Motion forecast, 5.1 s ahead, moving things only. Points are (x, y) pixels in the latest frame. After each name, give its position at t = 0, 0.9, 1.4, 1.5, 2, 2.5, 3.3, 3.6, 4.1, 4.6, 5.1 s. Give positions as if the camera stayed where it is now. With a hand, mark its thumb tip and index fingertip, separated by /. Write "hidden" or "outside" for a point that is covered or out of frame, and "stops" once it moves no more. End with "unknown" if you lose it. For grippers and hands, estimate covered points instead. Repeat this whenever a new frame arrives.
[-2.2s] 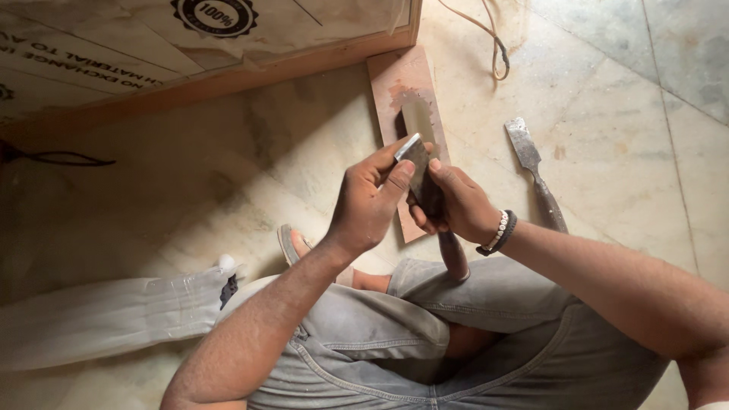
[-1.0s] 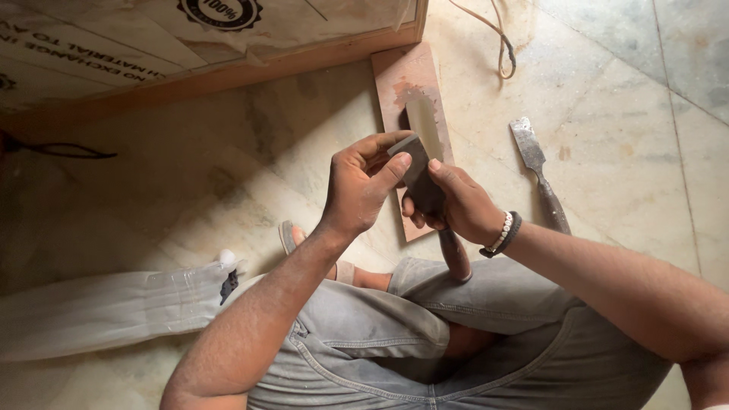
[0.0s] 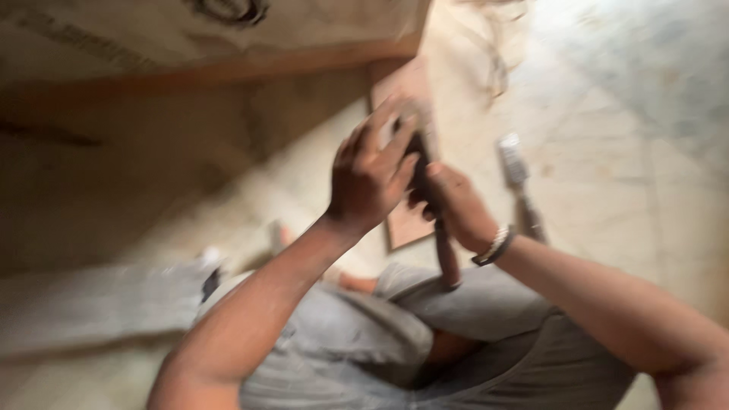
wide dark-bladed chisel with brown wooden handle: (434, 205) (426, 216) (426, 218) stops
right hand: (435, 167)/(413, 181) (420, 167)/(395, 180) (418, 167)/(394, 182) (419, 166)/(394, 182) (421, 166)/(397, 183) (423, 163)/(398, 180) (424, 164)/(399, 180) stops

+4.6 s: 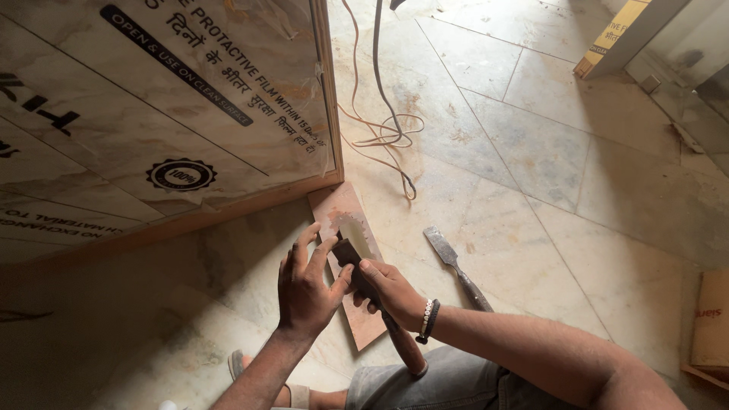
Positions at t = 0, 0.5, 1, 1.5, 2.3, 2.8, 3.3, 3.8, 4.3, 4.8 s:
wide dark-bladed chisel with brown wooden handle: (382, 307) (381, 308) (382, 307) (381, 304) (381, 306) (379, 306) (385, 321) (386, 317) (385, 276) (420, 235)
left hand: (349, 270)/(332, 240) (350, 271)/(332, 237) (351, 270)/(332, 235) (352, 269)/(339, 232) (354, 271)/(340, 236) (373, 287)/(361, 246) (384, 294)/(367, 247) (383, 297)/(365, 250) (327, 250)/(324, 237) (381, 302)/(359, 245)
right hand: (365, 260)/(351, 280) (364, 261)/(352, 282) (365, 259)/(352, 281) (365, 257)/(351, 278) (365, 259)/(352, 280) (386, 257)/(364, 294) (385, 260)/(368, 307) (386, 261)/(367, 308) (379, 245)/(358, 262) (381, 255)/(367, 244)

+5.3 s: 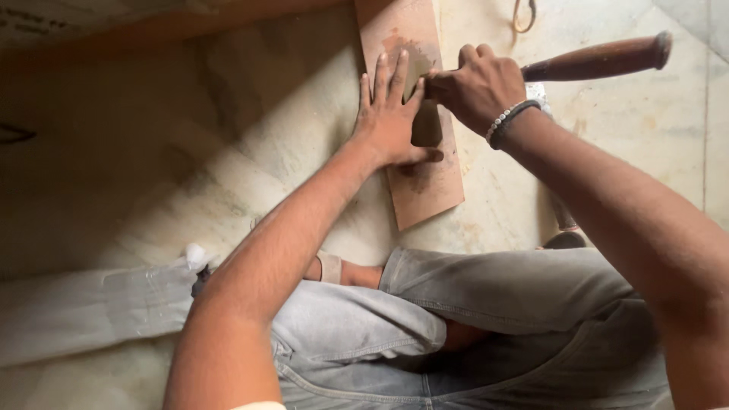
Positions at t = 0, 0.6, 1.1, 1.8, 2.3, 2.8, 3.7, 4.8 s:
wide dark-bladed chisel with brown wooden handle: (526, 74) (535, 123) (536, 113) (527, 72) (522, 87) (539, 105) (507, 203) hidden
left hand: (437, 166)/(419, 84) (442, 203)/(423, 115) (442, 201)/(426, 109) (442, 160)/(425, 70) (443, 175)/(423, 88) (429, 176)/(431, 89) (442, 196)/(431, 146) (450, 208)/(426, 160)
right hand: (435, 101)/(432, 91) (439, 128)/(434, 110) (445, 124)/(438, 109) (441, 90)/(442, 78) (439, 97)/(437, 92) (449, 103)/(448, 93) (469, 154)/(460, 197) unknown

